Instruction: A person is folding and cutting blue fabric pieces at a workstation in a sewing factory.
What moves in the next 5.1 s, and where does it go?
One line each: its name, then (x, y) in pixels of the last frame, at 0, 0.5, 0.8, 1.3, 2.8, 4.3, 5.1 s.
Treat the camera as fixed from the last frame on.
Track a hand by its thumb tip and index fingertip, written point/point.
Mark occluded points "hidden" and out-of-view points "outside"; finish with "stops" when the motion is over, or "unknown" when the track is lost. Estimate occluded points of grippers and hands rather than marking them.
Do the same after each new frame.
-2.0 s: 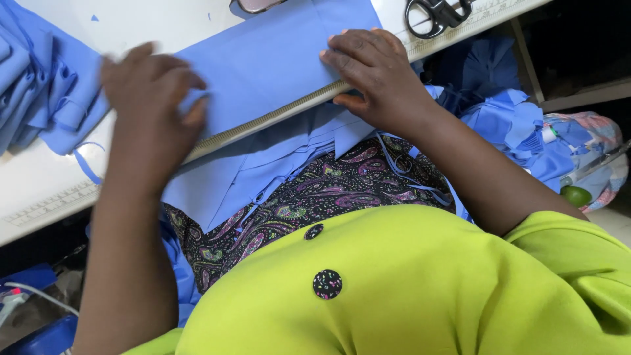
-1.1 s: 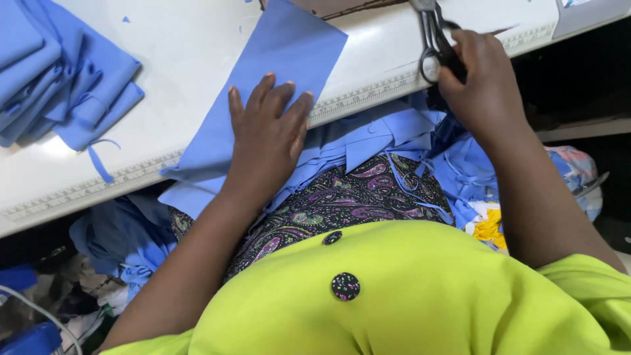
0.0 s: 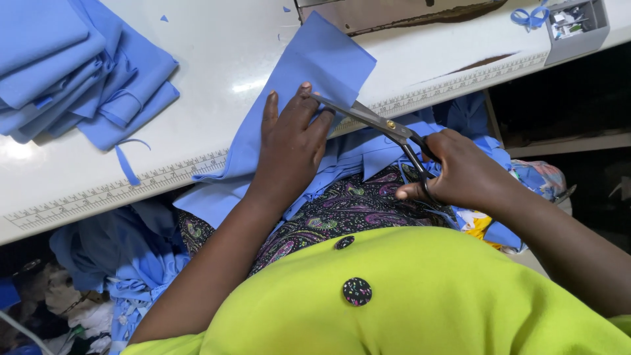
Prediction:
black-handled tailor's scissors: (394, 129) (395, 133) (365, 108) (387, 100) (440, 126) (402, 125) (371, 107)
blue fabric piece: (291, 104) (287, 103) (279, 106) (279, 119) (293, 73) (271, 82) (273, 90)
left hand: (325, 129)/(332, 113) (322, 131)/(331, 111) (322, 131)/(329, 112) (326, 129)/(333, 112) (333, 134)/(320, 115) (282, 76)/(223, 19) (296, 97)/(240, 38)
right hand: (398, 195)/(427, 164) (396, 182)/(427, 175) (366, 158)/(398, 154) (396, 133)/(405, 155) (442, 180)/(438, 188) (406, 181)/(448, 167) (373, 163)/(406, 151)

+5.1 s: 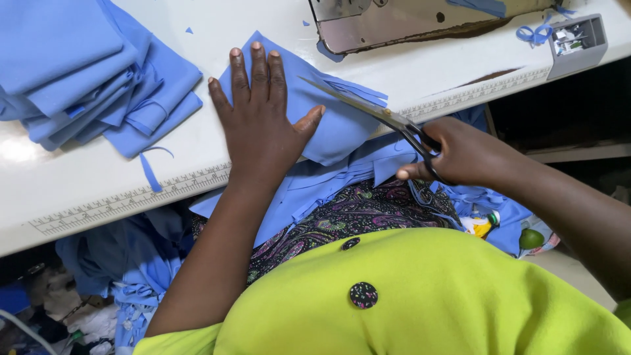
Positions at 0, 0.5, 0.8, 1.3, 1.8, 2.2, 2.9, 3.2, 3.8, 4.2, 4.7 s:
black-handled tailor's scissors: (392, 118) (369, 105) (375, 101) (341, 83) (409, 126) (506, 160) (494, 172) (490, 187) (488, 188) (497, 162) (499, 98)
blue fabric piece: (301, 101) (297, 99) (294, 100) (294, 99) (309, 105) (316, 104) (376, 171) (394, 236) (348, 210) hidden hidden
blue fabric piece: hidden hidden hidden hidden hidden hidden hidden hidden (398, 188) (398, 188) (363, 195)
left hand: (323, 108)/(273, 51) (321, 108)/(264, 49) (322, 109)/(263, 50) (321, 107)/(264, 50) (327, 110)/(272, 51) (278, 57)/(240, 42) (388, 130)/(383, 111) (412, 172)/(405, 157) (340, 139)/(326, 122) (180, 85)/(155, 62) (286, 216)/(277, 206)
right hand: (395, 172)/(427, 160) (380, 151)/(415, 148) (382, 156)/(422, 140) (349, 132)/(392, 126) (406, 142)/(420, 163) (475, 193)/(466, 207) (460, 210)/(491, 192) (456, 213)/(484, 194) (452, 221)/(475, 213) (456, 201)/(476, 207) (474, 100)/(492, 98)

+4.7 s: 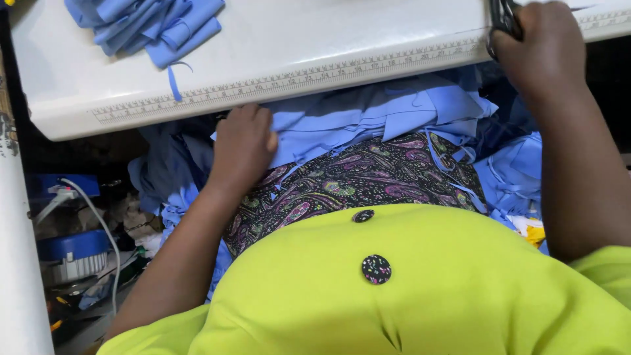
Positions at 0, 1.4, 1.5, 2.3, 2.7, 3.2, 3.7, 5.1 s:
black-handled tailor's scissors: (503, 18) (492, 4) stops
blue fabric piece: (340, 120) (340, 117) (349, 113) (388, 112) (343, 82) (352, 99) (357, 111) (253, 112)
left hand: (272, 138)/(264, 126) (259, 96)/(258, 104) (246, 85)/(244, 91) (210, 160)/(206, 161) (31, 103)/(49, 90) (297, 110)/(288, 116) (356, 114)/(362, 116) (266, 111)/(245, 113)
right hand: (491, 35)/(512, 32) (466, 116)/(448, 102) (477, 118)/(470, 107) (574, 61)/(572, 43) outside/(626, 4) (417, 98)/(419, 87) (380, 116)/(371, 105) (422, 53)/(429, 36)

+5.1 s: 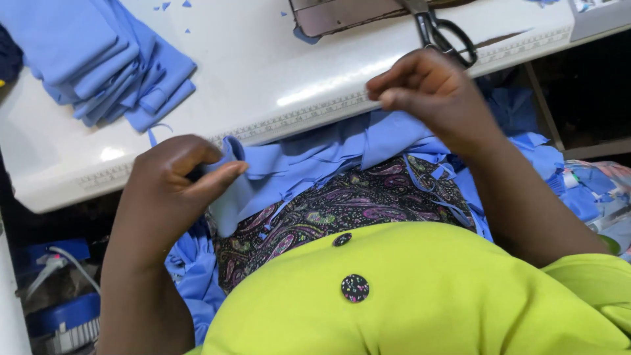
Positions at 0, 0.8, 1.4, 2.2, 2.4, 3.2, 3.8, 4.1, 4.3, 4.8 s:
blue fabric piece: (229, 182) (259, 160) (310, 156) (289, 61) (290, 66) (298, 72) (316, 65) (302, 66) (300, 65) (288, 94)
left hand: (244, 171)/(224, 175) (163, 155)/(121, 149) (189, 159)/(174, 127) (217, 95)/(217, 87) (218, 104)/(217, 98) (229, 120)/(224, 104) (271, 92)/(268, 82) (344, 86)/(350, 80) (346, 88)/(361, 79) (320, 109)/(332, 80)
right hand: (382, 102)/(385, 87) (367, 146)/(353, 110) (398, 102)/(395, 74) (367, 64)/(379, 25) (368, 63)/(380, 32) (378, 70)/(391, 40) (383, 69)/(388, 40) (384, 69)/(390, 38) (384, 69)/(391, 37) (438, 48)/(442, 29)

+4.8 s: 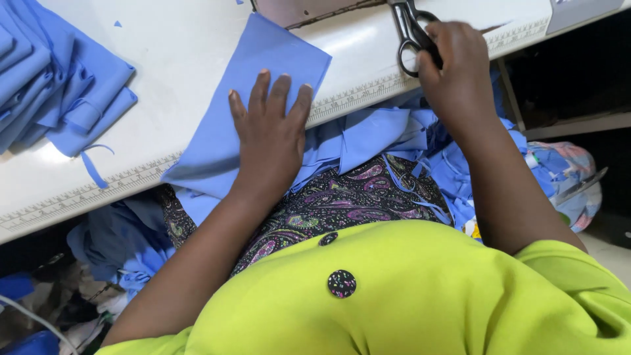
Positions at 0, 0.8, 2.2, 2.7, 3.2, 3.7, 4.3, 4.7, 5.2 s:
black-handled tailor's scissors: (412, 28) (373, 117) (340, 96) (409, 127) (416, 161) (378, 124) (356, 113) (345, 114) (314, 94)
blue fabric piece: (256, 108) (245, 112) (235, 120) (222, 90) (232, 82) (218, 74) (221, 84) stops
small rectangular blue fabric offcut: hidden hidden (301, 35) (370, 17) stops
left hand: (294, 124)/(306, 92) (286, 120)/(286, 105) (288, 119)/(288, 99) (206, 52)/(202, 29) (299, 102)/(240, 44) (311, 117)/(234, 45) (262, 95)/(187, 36) (269, 104)/(187, 41) (281, 118)/(196, 51)
right hand: (422, 53)/(426, 32) (385, 189)/(416, 158) (350, 135)/(378, 148) (417, 194)/(426, 194) (429, 212)/(468, 202) (381, 181)/(427, 167) (357, 178)/(401, 158) (347, 161)/(391, 153) (314, 152)/(359, 141)

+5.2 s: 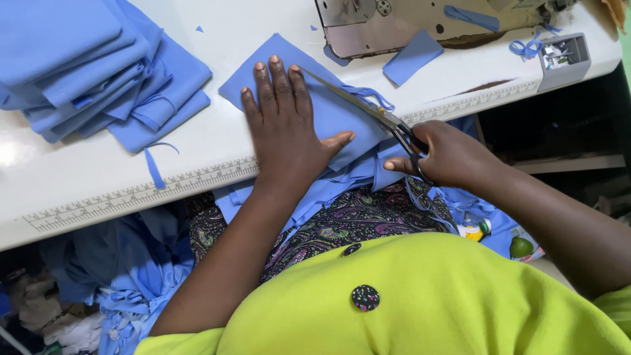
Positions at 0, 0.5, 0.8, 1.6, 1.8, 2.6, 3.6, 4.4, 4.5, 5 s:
black-handled tailor's scissors: (385, 115) (370, 102) (357, 95) (364, 99) (471, 119) (455, 163) (463, 101) (476, 31) stops
blue fabric piece: (304, 101) (302, 100) (300, 102) (307, 103) (316, 106) (319, 95) (319, 108) outside outside hidden
small rectangular blue fabric offcut: (412, 57) (412, 57) (412, 57) (412, 57) (481, 57) (615, 106) stops
left hand: (352, 133)/(291, 64) (352, 134)/(290, 68) (351, 135)/(291, 66) (354, 136)/(295, 66) (357, 131)/(299, 59) (376, 125)/(373, 118) (370, 126)/(363, 93) outside outside (278, 158)/(277, 152)
right hand: (383, 166)/(425, 159) (372, 161)/(412, 146) (362, 144)/(405, 136) (370, 139)/(402, 143) (461, 138)/(456, 166) (441, 206)/(463, 192) (461, 151)/(456, 146) (413, 81)/(413, 86) (412, 81)/(414, 85) (402, 106)/(404, 113)

